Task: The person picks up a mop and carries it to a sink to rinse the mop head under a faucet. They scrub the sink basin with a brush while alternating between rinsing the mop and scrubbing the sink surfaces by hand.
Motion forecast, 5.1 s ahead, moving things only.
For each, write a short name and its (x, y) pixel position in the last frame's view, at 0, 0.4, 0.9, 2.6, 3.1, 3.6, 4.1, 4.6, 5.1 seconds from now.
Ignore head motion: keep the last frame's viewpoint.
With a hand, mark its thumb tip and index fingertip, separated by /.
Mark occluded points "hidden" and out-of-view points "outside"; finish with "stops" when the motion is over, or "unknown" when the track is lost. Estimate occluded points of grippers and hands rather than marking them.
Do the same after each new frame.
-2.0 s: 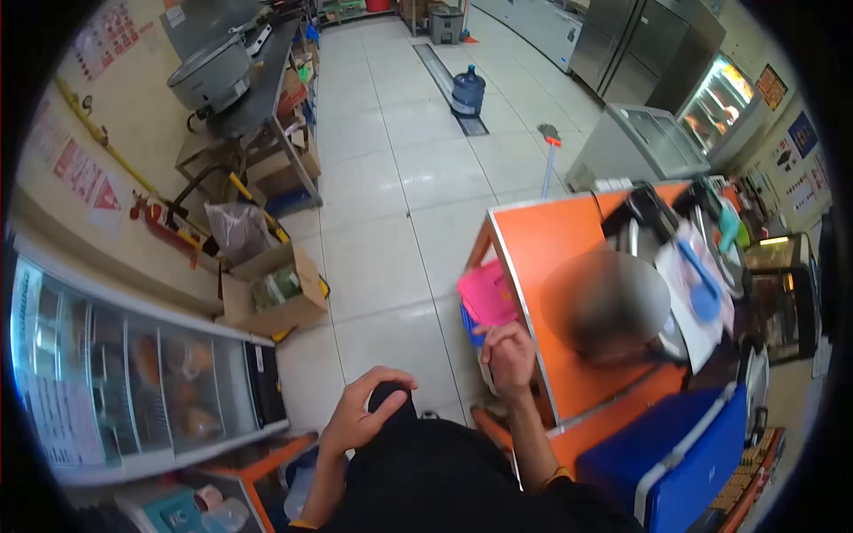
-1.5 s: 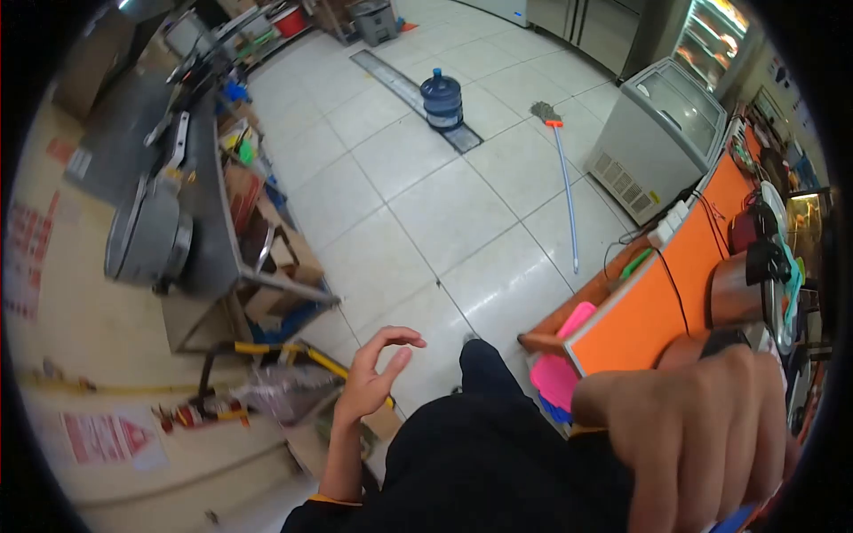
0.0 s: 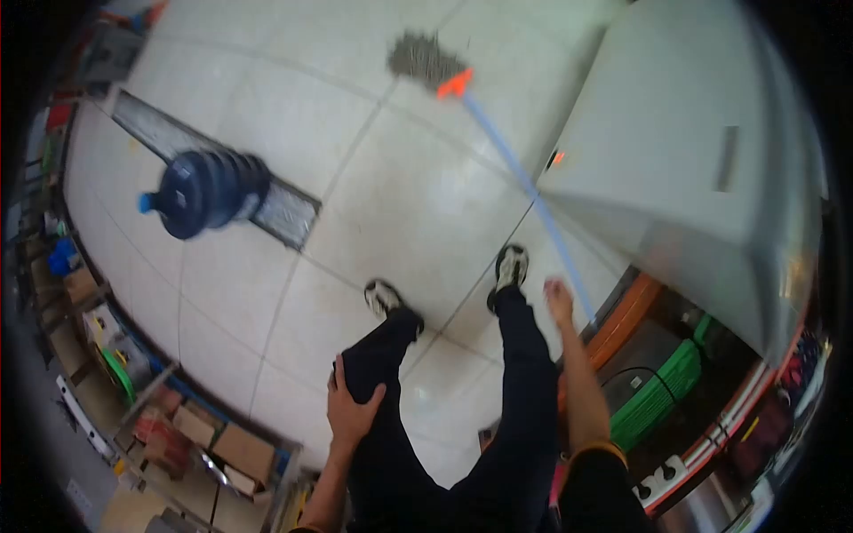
mop with blue handle and orange head: (507, 153) (517, 172) (481, 131) hidden hidden hidden hidden hidden hidden
left hand: (382, 392)/(336, 364) (367, 373)/(327, 355) (357, 379)/(330, 351) unknown
right hand: (550, 281)/(547, 288) (541, 232)/(553, 224) (535, 270)/(556, 242) unknown

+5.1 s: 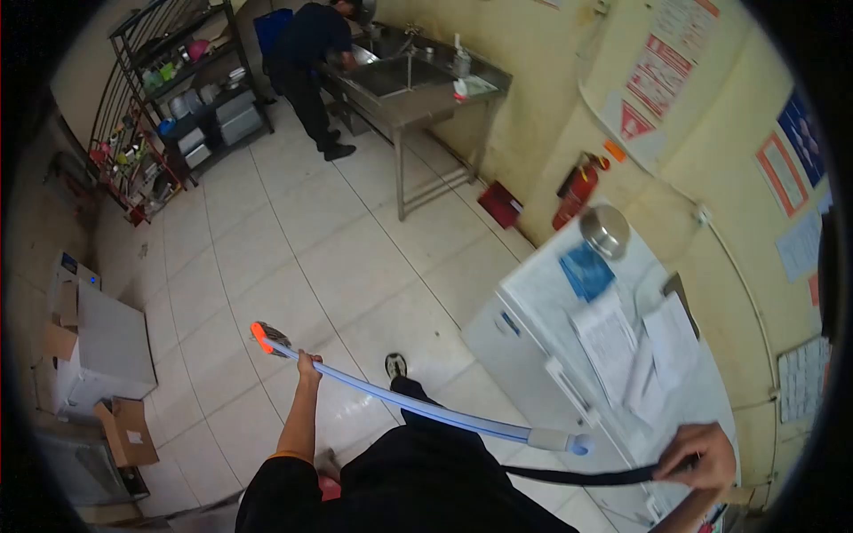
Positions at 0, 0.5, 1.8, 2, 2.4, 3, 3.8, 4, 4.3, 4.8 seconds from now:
mop with blue handle and orange head: (346, 380) (322, 255) (375, 29) (384, 39) (382, 55) (396, 52) (394, 52) (396, 48) (400, 44) (394, 50)
left hand: (297, 347)/(306, 354) (315, 236)/(324, 245) (362, 37)/(364, 44) (383, 48)/(383, 51) (408, 50)/(408, 49) (400, 59)/(399, 59) (414, 36)/(416, 34) (411, 32)/(415, 31) (413, 33)/(417, 32) (407, 46)/(405, 46)
right hand: (656, 484)/(657, 469) (343, 112)/(341, 98) (362, 36)/(362, 40) (368, 41)/(369, 46) (367, 49)/(365, 54) (384, 46)/(381, 50) (382, 47)/(381, 51) (384, 44)/(383, 48) (388, 40)/(386, 45) (384, 47)/(383, 51)

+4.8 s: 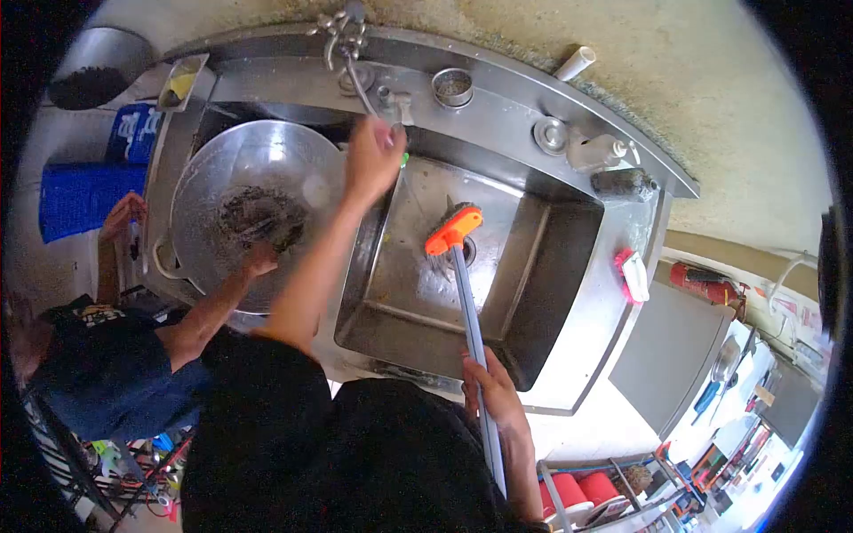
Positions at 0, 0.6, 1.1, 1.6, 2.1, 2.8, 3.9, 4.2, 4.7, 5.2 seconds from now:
mop with blue handle and orange head: (465, 293) (447, 271) (459, 276) (453, 270) (435, 287) (476, 290) (513, 346) (511, 354) (530, 332) (518, 351)
faucet spout with green tip: (365, 100) (365, 100) (365, 100) (365, 100) (365, 100) (365, 100) (371, 112) (371, 107) (339, 104) (352, 94)
left hand: (400, 139)/(389, 134) (424, 186)/(435, 191) (418, 208)/(431, 214) (401, 200)/(431, 193) (424, 202)/(434, 208) (432, 171)/(421, 168) (402, 166)/(380, 148) (401, 139)/(376, 127) (345, 146)/(339, 135) (501, 327)/(500, 342)
right hand: (468, 360)/(462, 354) (476, 348)/(455, 342) (475, 360)/(461, 358) (483, 358)/(458, 349) (452, 377)/(459, 364) (482, 403)/(489, 382) (510, 411)/(508, 404) (506, 415)/(505, 406) (521, 392)/(514, 381) (516, 399)/(499, 393)

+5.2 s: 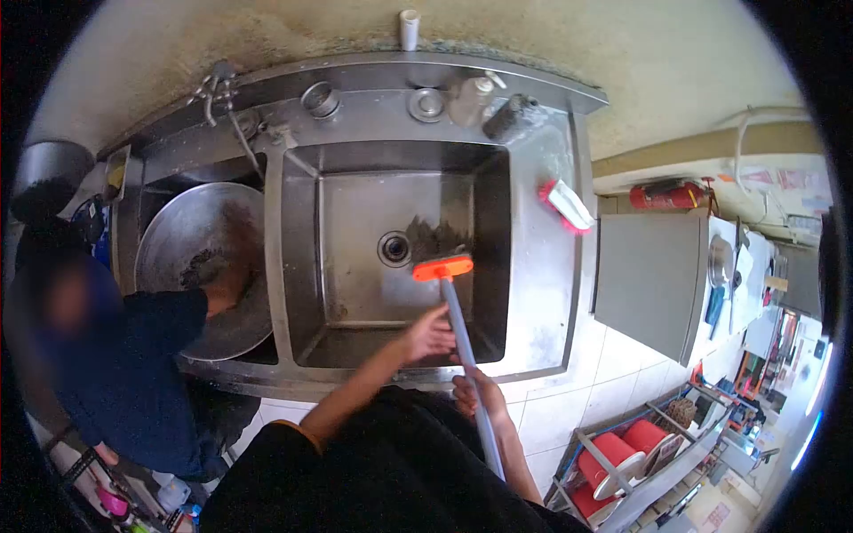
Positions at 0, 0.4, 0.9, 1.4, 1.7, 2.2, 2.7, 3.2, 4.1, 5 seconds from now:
mop with blue handle and orange head: (456, 317) (444, 331) (391, 297) (387, 254) (397, 253) (434, 245) (437, 301) (425, 297) (434, 282) (439, 288)
pink and white scrub brush: (565, 207) (561, 207) (460, 212) (370, 220) (455, 236) (452, 303) (449, 251) (425, 246) (482, 229) (436, 246)
left hand: (437, 300)/(446, 316) (460, 336)/(463, 352) (423, 319)/(429, 331) (426, 285)/(428, 292) (436, 287)/(437, 291) (458, 269)/(459, 278) (443, 299)/(446, 315) (439, 316)/(444, 328) (456, 313)/(459, 331) (452, 314)/(460, 323)
right hand: (470, 367)/(452, 366) (566, 230)/(591, 204) (450, 217)/(473, 211) (389, 233)/(397, 218) (442, 241)/(454, 232) (458, 284)/(465, 288) (443, 258)/(462, 253) (410, 238)/(419, 230) (481, 197)/(485, 209) (414, 236)/(421, 233)

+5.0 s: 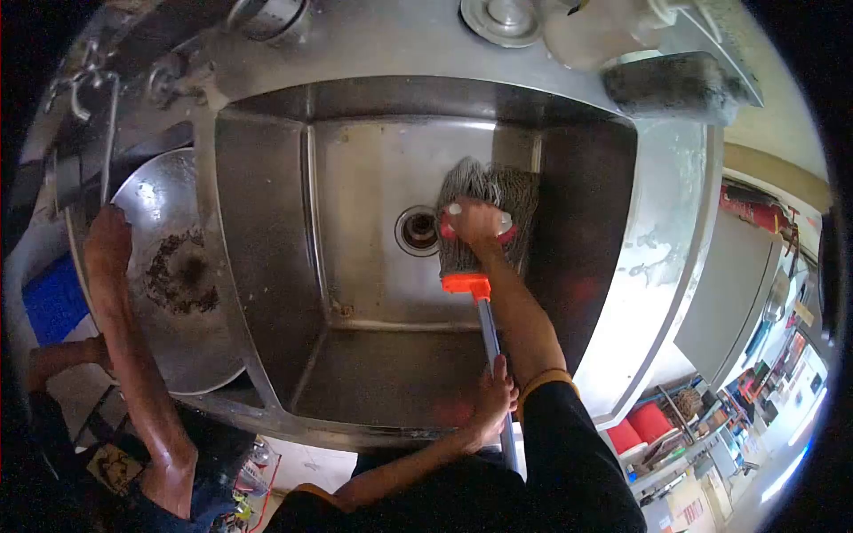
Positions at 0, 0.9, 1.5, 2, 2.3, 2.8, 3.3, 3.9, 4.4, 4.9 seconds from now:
mop with blue handle and orange head: (485, 314) (480, 318) (474, 318) (492, 378) (494, 350) (474, 333) (472, 323) (471, 326) (456, 325) (468, 319)
pink and white scrub brush: (477, 224) (469, 231) (459, 157) (631, 306) (650, 437) (493, 270) (497, 207) (495, 225) (471, 235) (488, 157)
left hand: (501, 359)/(509, 370) (503, 360)/(505, 387) (500, 385)/(505, 407) (524, 463)/(515, 442) (509, 412)/(476, 379) (478, 364)/(486, 377) (489, 394)/(498, 416) (492, 398)/(502, 419) (482, 399)/(489, 419) (504, 413)/(509, 435)
right hand: (450, 215)/(460, 210) (427, 234)/(437, 223) (429, 142)/(439, 139) (678, 275)/(658, 271) (697, 427)/(677, 422) (467, 248)/(478, 241) (475, 182)/(486, 179) (479, 210)/(493, 205) (451, 215)/(461, 215) (476, 132)/(486, 132)

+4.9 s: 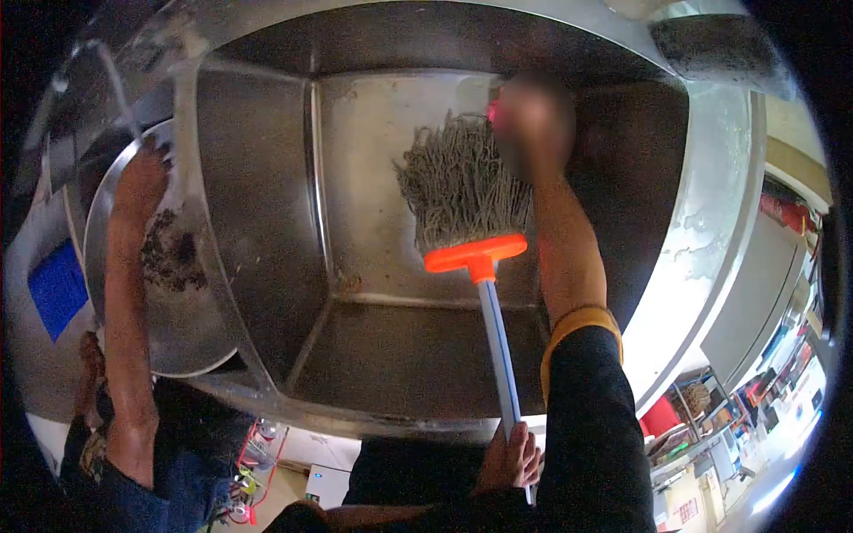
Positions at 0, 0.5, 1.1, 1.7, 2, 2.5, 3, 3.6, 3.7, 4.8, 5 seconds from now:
mop with blue handle and orange head: (489, 300) (505, 440) outside (548, 510) (518, 513) (392, 486) (353, 441) (312, 383) (307, 386) (340, 392) (354, 405)
pink and white scrub brush: (513, 117) (662, 331) (558, 493) (583, 474) (565, 458) (538, 217) (491, 138) (442, 125) (421, 173) (528, 164) (463, 207)
left hand: (524, 413)/(528, 437) (539, 516)/(533, 515) outside (557, 483)/(569, 497) (509, 485)/(526, 502) (341, 450)/(388, 475) unknown
right hand: (501, 89)/(512, 90) (721, 290)/(695, 292) (602, 487)/(585, 472) (617, 469)/(599, 468) (580, 450)/(580, 444) (547, 190)/(562, 180) (477, 133)/(490, 119) (419, 128)/(417, 110) (403, 173)/(397, 153) (516, 149)/(526, 142) (471, 176)/(482, 178)

